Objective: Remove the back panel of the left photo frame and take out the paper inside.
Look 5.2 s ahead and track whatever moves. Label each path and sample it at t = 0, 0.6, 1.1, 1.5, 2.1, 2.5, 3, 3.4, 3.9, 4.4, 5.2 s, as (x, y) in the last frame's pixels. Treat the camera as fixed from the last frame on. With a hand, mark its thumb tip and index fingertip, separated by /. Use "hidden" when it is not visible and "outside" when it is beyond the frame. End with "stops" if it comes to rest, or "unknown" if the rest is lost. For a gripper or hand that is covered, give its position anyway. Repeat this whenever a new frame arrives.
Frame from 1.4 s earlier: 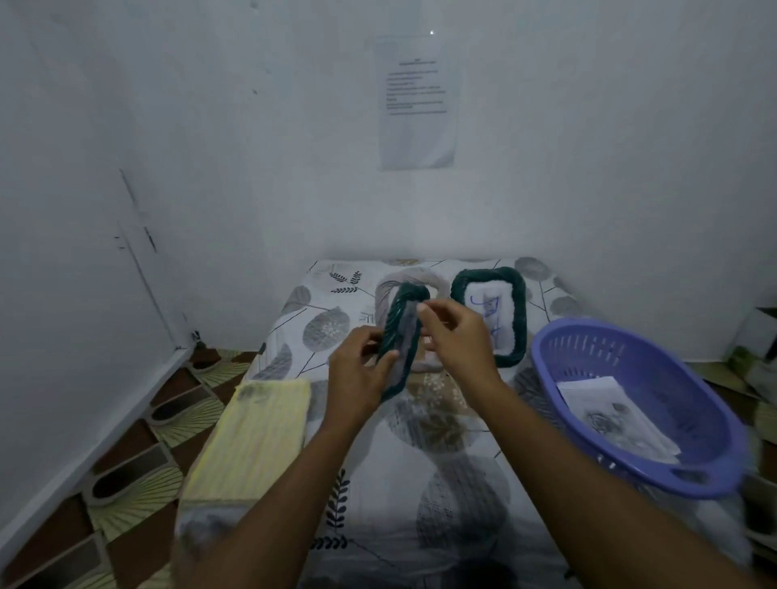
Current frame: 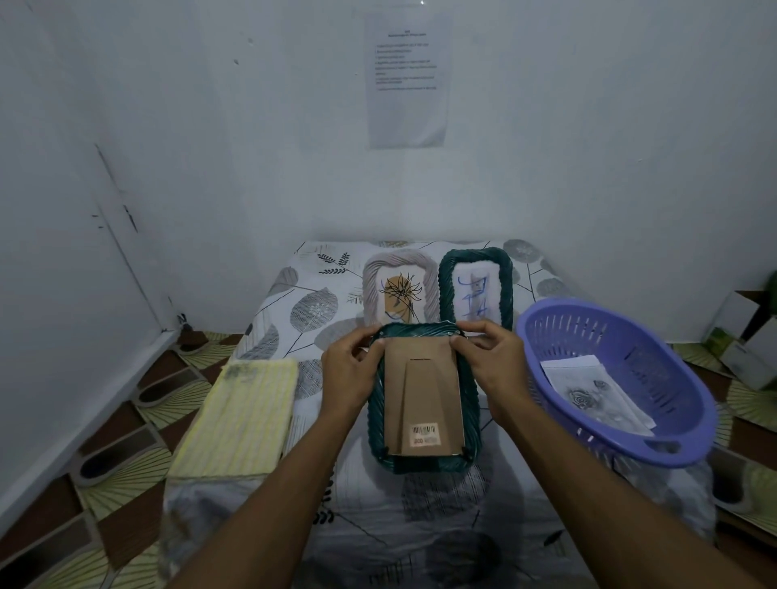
green photo frame: (424, 397) (428, 398) (432, 384) (416, 361) (424, 359) (424, 362) (430, 366) (432, 384) (437, 408) stops
brown cardboard back panel: (422, 396) (427, 398) (430, 383) (416, 358) (424, 356) (424, 360) (430, 364) (431, 381) (435, 406) stops
left hand: (382, 338)/(381, 325) (381, 342)/(384, 324) (381, 369)/(385, 354) (374, 351)/(374, 333) (396, 394)/(372, 335) (390, 394)/(375, 339) (395, 396)/(380, 342) (394, 393)/(397, 353) (397, 397)/(395, 383) (405, 390)/(408, 378) (415, 383)/(418, 371)
right hand: (453, 337)/(456, 325) (460, 341)/(459, 325) (472, 331)/(471, 326) (455, 377)/(461, 346) (449, 398)/(466, 340) (460, 397)/(467, 345) (473, 398)/(472, 352) (477, 408)/(470, 366) (489, 408)/(476, 392) (483, 391)/(473, 375) (483, 391)/(471, 376)

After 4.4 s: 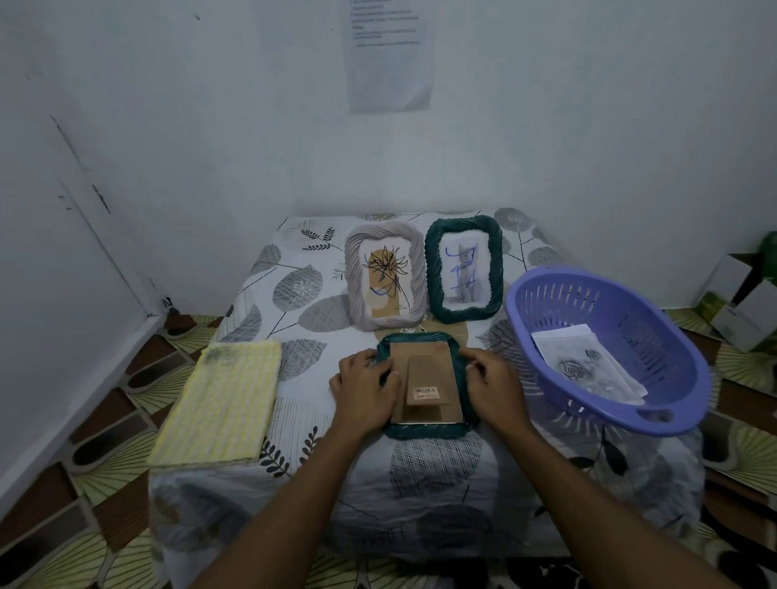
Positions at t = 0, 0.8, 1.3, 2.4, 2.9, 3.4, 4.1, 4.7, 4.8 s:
brown cardboard back panel: (424, 381) (427, 379) (425, 380) (333, 386) (338, 390) (332, 390) (324, 389) stops
left hand: (392, 368)/(395, 355) (402, 361)/(405, 347) (402, 358)/(403, 337) (306, 368)/(309, 353) (353, 390)/(346, 366) (331, 382)/(321, 366) (416, 380)/(392, 353) (407, 377)/(390, 341) (401, 376)/(392, 341)
right hand: (473, 365)/(462, 350) (472, 365)/(460, 350) (468, 367)/(460, 352) (457, 369)/(457, 353) (455, 371)/(456, 355) (457, 373)/(455, 356) (466, 375)/(460, 355) stops

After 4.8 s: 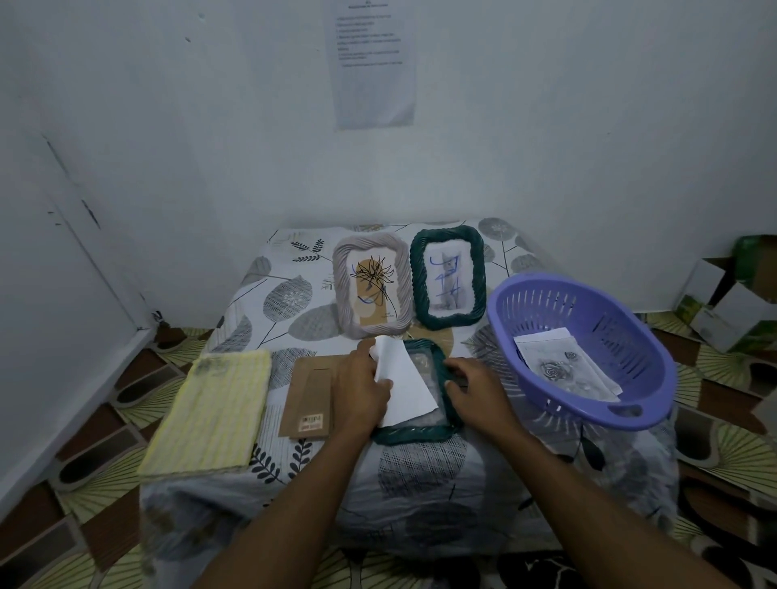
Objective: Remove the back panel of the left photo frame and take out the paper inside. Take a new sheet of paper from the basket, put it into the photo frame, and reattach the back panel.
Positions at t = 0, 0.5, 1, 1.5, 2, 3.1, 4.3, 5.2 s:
white paper with faint print: (403, 383) (409, 373) (487, 355) (514, 383) (519, 386) (510, 381) stops
paper with gray rose print: (565, 364) (565, 364) hidden hidden hidden (554, 367) (405, 391) (407, 387)
purple plastic basket: (582, 350) (582, 350) (598, 342) (589, 347) stops
left hand: (388, 381)/(379, 347) (383, 352)/(380, 346) (461, 348)/(458, 340) (479, 369)/(491, 369) (477, 374)/(488, 373) (513, 333)/(491, 308) (387, 384)/(380, 370) (388, 384)/(377, 363)
right hand: (447, 382)/(444, 360) (455, 337)/(444, 319) (533, 328)/(534, 329) (516, 346)/(514, 332) (507, 349)/(510, 334) (547, 349)/(562, 359) (425, 379)/(427, 364) (428, 375)/(430, 357)

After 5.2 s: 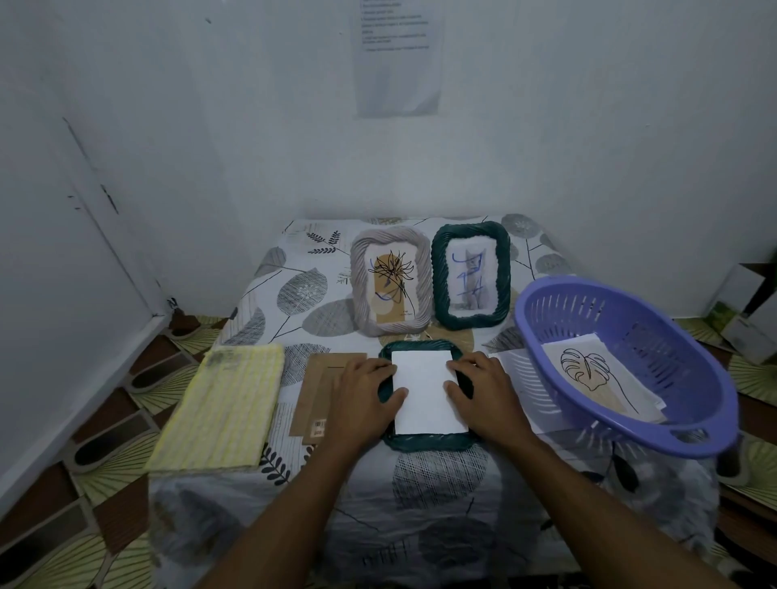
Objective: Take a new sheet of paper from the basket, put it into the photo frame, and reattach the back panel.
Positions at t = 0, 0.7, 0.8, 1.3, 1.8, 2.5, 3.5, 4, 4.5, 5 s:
brown cardboard back panel: (319, 395) (337, 391) (337, 392) (398, 358) (430, 377) (428, 384) (428, 394) (429, 394) (424, 385) (421, 380)
left hand: (405, 386)/(394, 364) (351, 377)/(315, 366) (340, 381)/(319, 387) (414, 344)/(387, 339) (400, 371)/(399, 342) (399, 381)/(399, 352) (399, 387)/(399, 368) (399, 384)/(397, 361) (393, 379)/(395, 361) (405, 428)/(386, 409)
right hand: (447, 379)/(450, 360) (449, 376)/(448, 357) (448, 377)/(449, 358) (446, 342)/(446, 329) (455, 365)/(455, 336) (449, 373)/(447, 348) (444, 374)/(456, 348) (444, 372)/(453, 344) (450, 356)/(451, 344) (458, 416)/(464, 405)

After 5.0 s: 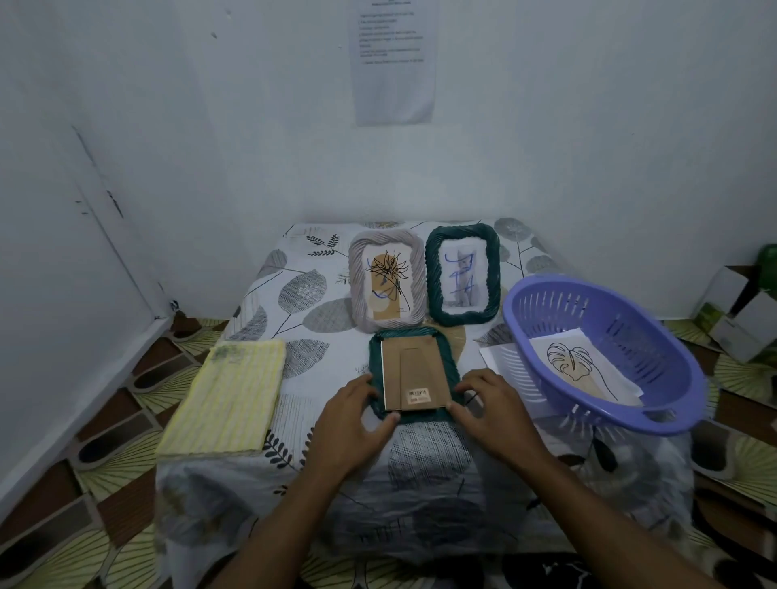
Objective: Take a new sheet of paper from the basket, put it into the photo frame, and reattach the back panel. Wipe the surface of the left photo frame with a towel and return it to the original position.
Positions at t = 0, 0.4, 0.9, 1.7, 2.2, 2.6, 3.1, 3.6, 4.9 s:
green photo frame: (414, 374) (414, 375) (415, 375) (413, 376) (414, 375) (413, 375) (414, 374) (403, 337) (378, 376)
brown cardboard back panel: (415, 373) (415, 373) (415, 372) (414, 373) (414, 374) (414, 373) (416, 372) (408, 327) hidden
left hand: (400, 415)/(382, 398) (398, 418)/(385, 407) (396, 419)/(388, 406) (395, 415)/(391, 406) (381, 375)/(378, 364) (381, 376)/(381, 361) (405, 366)/(401, 360) (419, 338)/(408, 325) (265, 384)/(236, 371)
right hand: (449, 404)/(455, 394) (447, 414)/(459, 405) (448, 413)/(454, 404) (447, 412)/(446, 401) (444, 375)/(447, 361) (443, 377)/(443, 361) (458, 353)/(448, 343) (457, 322)/(440, 312) (405, 352)/(398, 341)

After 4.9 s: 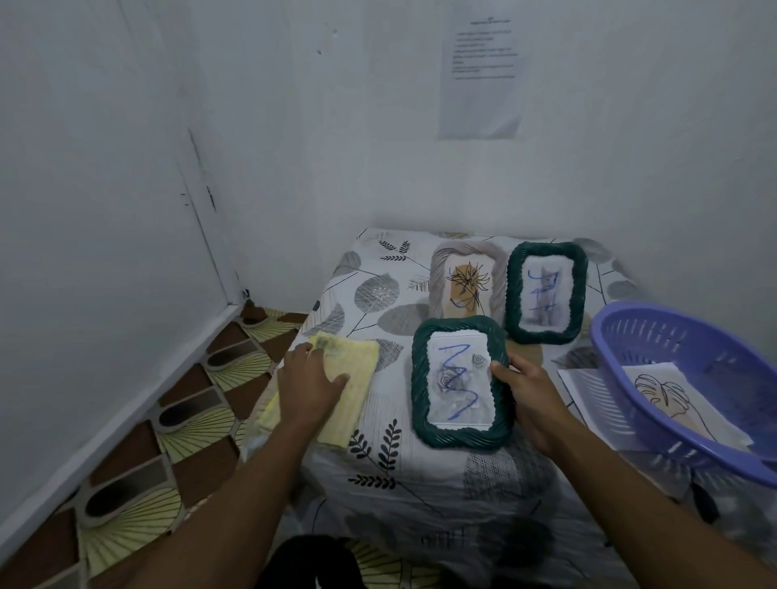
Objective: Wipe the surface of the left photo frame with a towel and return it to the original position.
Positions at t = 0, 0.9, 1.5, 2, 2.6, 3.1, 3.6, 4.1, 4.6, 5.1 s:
green photo frame: (461, 383) (474, 375) (470, 379) (494, 361) (494, 357) (508, 348) (509, 342) (494, 352) (506, 352) (516, 367)
paper with gray rose print: (460, 380) (478, 374) (476, 375) (495, 357) (499, 354) (508, 340) (507, 339) (496, 350) (505, 349) (516, 364)
yellow towel: (324, 389) (402, 356) (414, 362) (437, 363) (444, 355) (456, 362) (446, 366) (435, 358) (436, 371) (417, 381)
left hand: (345, 377)/(320, 361) (467, 346)/(464, 319) (485, 379)/(465, 329) (513, 424)/(491, 361) (518, 375)/(492, 322) (536, 424)/(525, 383) (497, 407)/(490, 373) (493, 384)/(474, 342) (457, 373)/(448, 333) (443, 406)/(432, 369)
right hand: (489, 362)/(480, 352) (502, 351)/(490, 339) (497, 353)/(482, 340) (531, 340)/(515, 330) (533, 337)/(517, 326) (546, 329)/(531, 318) (549, 323)/(534, 313) (535, 331)/(518, 322) (549, 338)/(535, 325) (560, 350)/(548, 337)

